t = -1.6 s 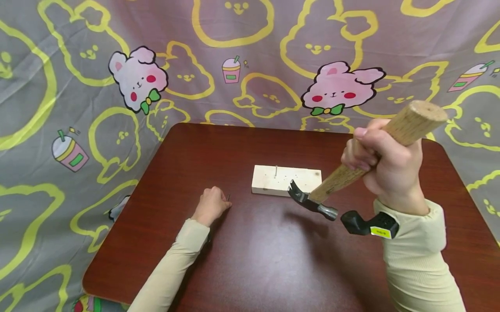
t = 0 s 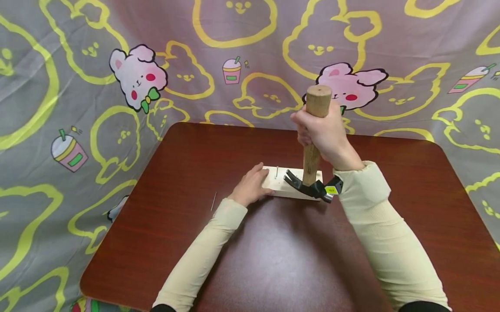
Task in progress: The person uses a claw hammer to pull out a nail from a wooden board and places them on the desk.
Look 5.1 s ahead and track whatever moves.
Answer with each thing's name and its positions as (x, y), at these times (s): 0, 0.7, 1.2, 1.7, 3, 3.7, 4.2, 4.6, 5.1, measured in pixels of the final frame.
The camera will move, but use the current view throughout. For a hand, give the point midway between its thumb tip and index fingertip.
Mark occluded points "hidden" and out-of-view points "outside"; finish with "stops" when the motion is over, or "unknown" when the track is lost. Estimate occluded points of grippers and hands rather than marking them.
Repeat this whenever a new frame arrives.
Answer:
claw hammer with wooden handle: (312, 151) (301, 146) (290, 144) (294, 144) (309, 148) (311, 148) (338, 154) (337, 153) (348, 152)
right hand: (298, 121) (284, 114) (273, 111) (279, 111) (304, 114) (308, 115) (360, 118) (358, 118) (372, 119)

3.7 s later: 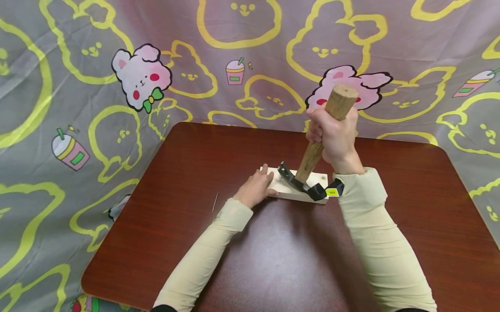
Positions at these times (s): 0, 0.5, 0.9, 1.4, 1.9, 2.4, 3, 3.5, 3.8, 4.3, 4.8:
claw hammer with wooden handle: (316, 150) (343, 157) (342, 155) (353, 155) (358, 162) (360, 163) (360, 165) (355, 170) (359, 173) (363, 179) (366, 180)
thin metal nail: (283, 172) (285, 175) (284, 175) (286, 175) (282, 182) (282, 184) (283, 185) (278, 174) (253, 178) (243, 201) (245, 202)
left hand: (276, 185) (277, 184) (276, 185) (279, 183) (285, 185) (284, 189) (285, 189) (276, 181) (252, 187) (241, 207) (245, 210)
right hand: (313, 117) (366, 121) (364, 121) (378, 122) (381, 130) (382, 131) (380, 135) (372, 141) (379, 145) (381, 149) (386, 152)

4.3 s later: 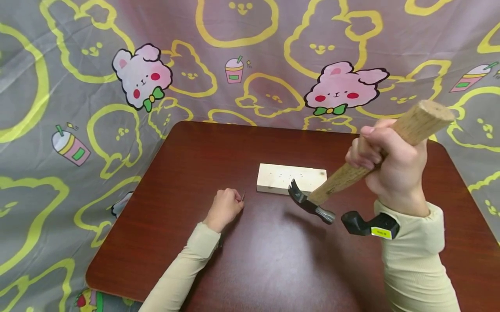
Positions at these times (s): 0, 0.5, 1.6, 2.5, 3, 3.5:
claw hammer with wooden handle: (355, 171) (359, 172) (385, 185) (401, 202) (395, 201) hidden
left hand: (241, 204) (244, 206) (244, 206) (271, 188) (274, 191) unknown
right hand: (373, 142) (377, 145) (409, 154) (427, 160) (410, 150) unknown

